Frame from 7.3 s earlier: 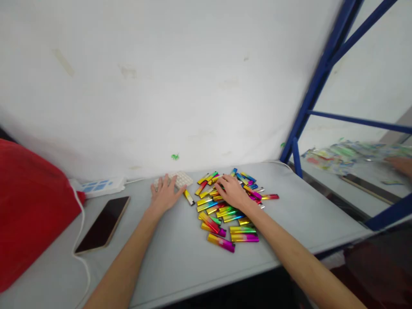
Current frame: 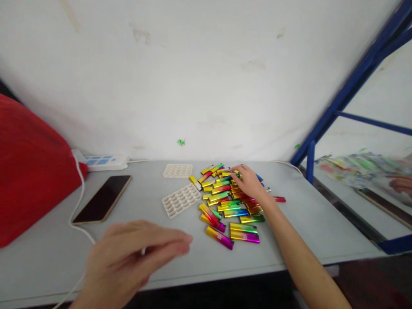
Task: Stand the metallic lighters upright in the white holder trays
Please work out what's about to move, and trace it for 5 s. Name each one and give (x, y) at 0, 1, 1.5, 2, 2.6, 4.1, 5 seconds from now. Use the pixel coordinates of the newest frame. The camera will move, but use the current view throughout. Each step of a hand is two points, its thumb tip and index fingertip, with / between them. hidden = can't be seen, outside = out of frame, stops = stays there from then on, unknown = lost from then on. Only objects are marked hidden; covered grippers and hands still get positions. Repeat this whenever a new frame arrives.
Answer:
white holder tray: (182, 200) (183, 199) (185, 197) (186, 195) (193, 197) stops
green and gold lighter: hidden (239, 172) (237, 164) (227, 169) (211, 174) (180, 181) (177, 183)
right hand: (231, 174)/(229, 172) (235, 176)/(232, 172) (235, 165)/(239, 161) (225, 160)/(222, 165) (201, 169)/(213, 182) (178, 184)/(184, 185) (215, 163)/(218, 175)

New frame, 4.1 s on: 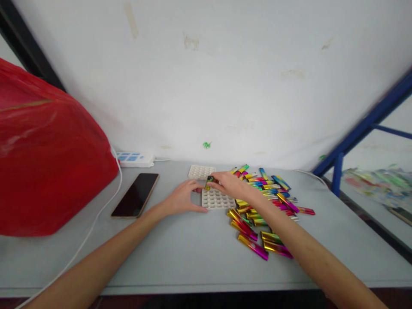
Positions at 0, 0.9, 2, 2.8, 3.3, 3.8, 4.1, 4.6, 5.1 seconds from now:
green and gold lighter: (243, 169) hidden hidden hidden (244, 163) (242, 165) (238, 173) (236, 181) (218, 184)
right hand: (206, 185)/(212, 187) (242, 168)/(243, 180) (256, 171)/(248, 164) (245, 162)/(247, 160) (241, 162)/(244, 161) (236, 164)/(235, 171) (228, 168)/(238, 182) (227, 177)/(233, 188) (211, 186)/(217, 192)

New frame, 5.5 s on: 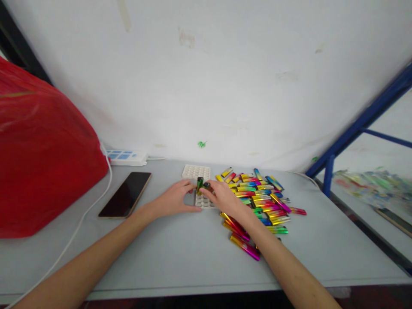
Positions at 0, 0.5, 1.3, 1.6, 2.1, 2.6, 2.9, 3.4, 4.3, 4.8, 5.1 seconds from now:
silver and gold lighter: (226, 172) (226, 172) (225, 171) (226, 170) (223, 172) (223, 176) (227, 176) (213, 180) (201, 191) stops
right hand: (199, 189)/(205, 193) (209, 183)/(210, 186) (226, 167)/(232, 164) (222, 165)/(222, 163) (219, 165)/(218, 167) (215, 175)/(226, 185) (221, 176)/(229, 184) (208, 183)/(212, 187) (207, 185)/(209, 186) (221, 184)/(222, 181) (223, 178)/(220, 176)

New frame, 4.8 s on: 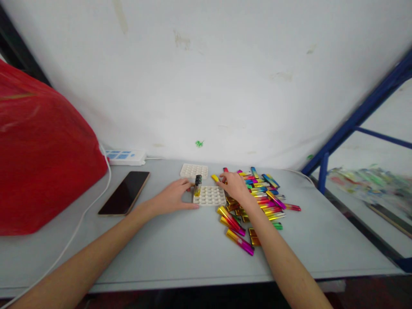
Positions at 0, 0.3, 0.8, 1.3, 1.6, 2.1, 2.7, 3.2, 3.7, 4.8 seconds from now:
silver and gold lighter: (216, 179) (218, 173) (227, 170) (231, 169) (225, 175) (225, 176) (208, 182) (203, 190) (199, 190) (199, 190)
right hand: (218, 182)/(219, 179) (220, 177)/(217, 175) (230, 162)/(228, 160) (224, 163)/(221, 176) (215, 172)/(224, 187) (219, 175)/(225, 187) (204, 183)/(208, 189) (197, 189)/(205, 195) (230, 172)/(223, 173) (214, 164)/(215, 165)

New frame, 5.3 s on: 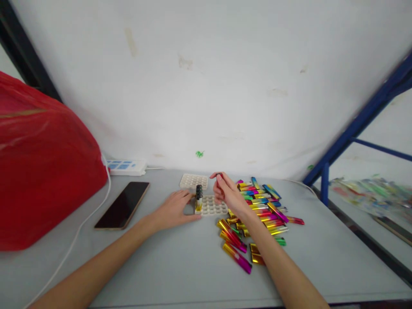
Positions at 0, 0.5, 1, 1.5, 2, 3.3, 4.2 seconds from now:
white holder tray: (211, 206) (211, 205) (211, 206) (205, 210) (202, 211) (212, 205) (210, 207)
red and gold lighter: (218, 179) (224, 185) (222, 187) (207, 199) (202, 205) (198, 207) (198, 207)
blue and gold lighter: hidden hidden hidden hidden hidden (246, 186) (227, 182)
right hand: (216, 175)/(211, 180) (217, 183)/(222, 197) (217, 187)/(222, 198) (200, 199)/(207, 205) (196, 204)/(203, 209) (243, 187)/(243, 187) (222, 181)/(219, 189)

